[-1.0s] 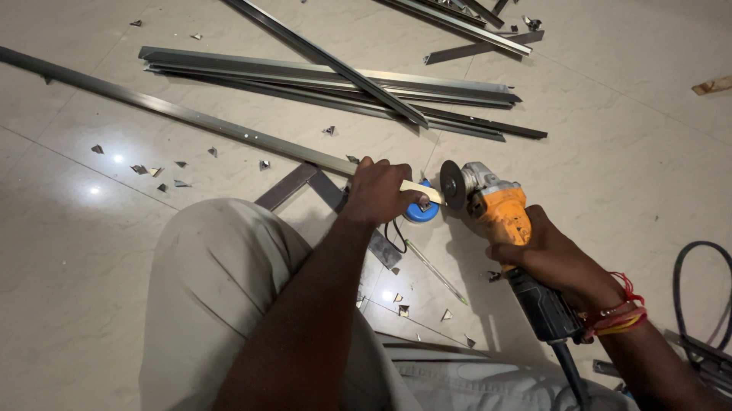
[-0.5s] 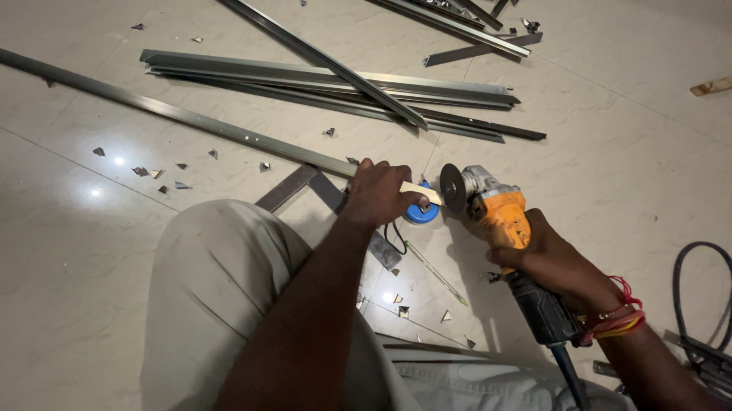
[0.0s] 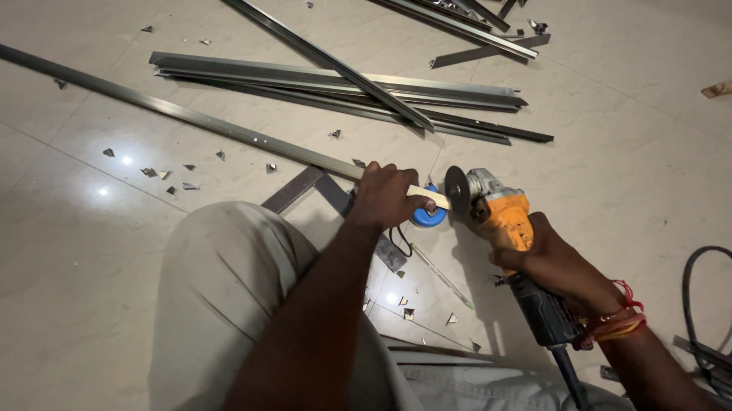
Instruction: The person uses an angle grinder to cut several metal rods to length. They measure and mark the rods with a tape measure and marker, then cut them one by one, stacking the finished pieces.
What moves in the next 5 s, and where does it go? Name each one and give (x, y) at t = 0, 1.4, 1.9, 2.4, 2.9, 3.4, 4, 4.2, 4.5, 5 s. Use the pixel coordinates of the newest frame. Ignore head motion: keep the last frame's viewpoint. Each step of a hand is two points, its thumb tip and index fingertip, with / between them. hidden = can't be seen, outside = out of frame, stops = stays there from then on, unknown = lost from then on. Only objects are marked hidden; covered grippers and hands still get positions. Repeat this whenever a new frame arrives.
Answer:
orange and black angle grinder: (517, 240) (530, 273) (526, 278) (526, 276) (523, 269) (532, 269) (496, 280) (491, 276) stops
long grey metal rod: (223, 128) (244, 135) (248, 140) (246, 141) (216, 50) (241, 21) (257, 25) (259, 41) (267, 50) (271, 51)
left hand: (433, 207)/(414, 192) (423, 208)/(416, 193) (420, 208)/(408, 195) (427, 209)/(412, 206) (435, 222)/(417, 214) (390, 155)/(384, 138) (384, 144)/(382, 137) (391, 155)/(381, 148) (399, 151)/(388, 156) (407, 146)/(392, 153)
right hand: (491, 255)/(513, 232) (527, 269)/(510, 269) (522, 275)/(508, 267) (520, 272)/(508, 264) (520, 264)/(506, 260) (533, 270)/(511, 261) (490, 282)/(477, 261) (484, 281)/(473, 259) stops

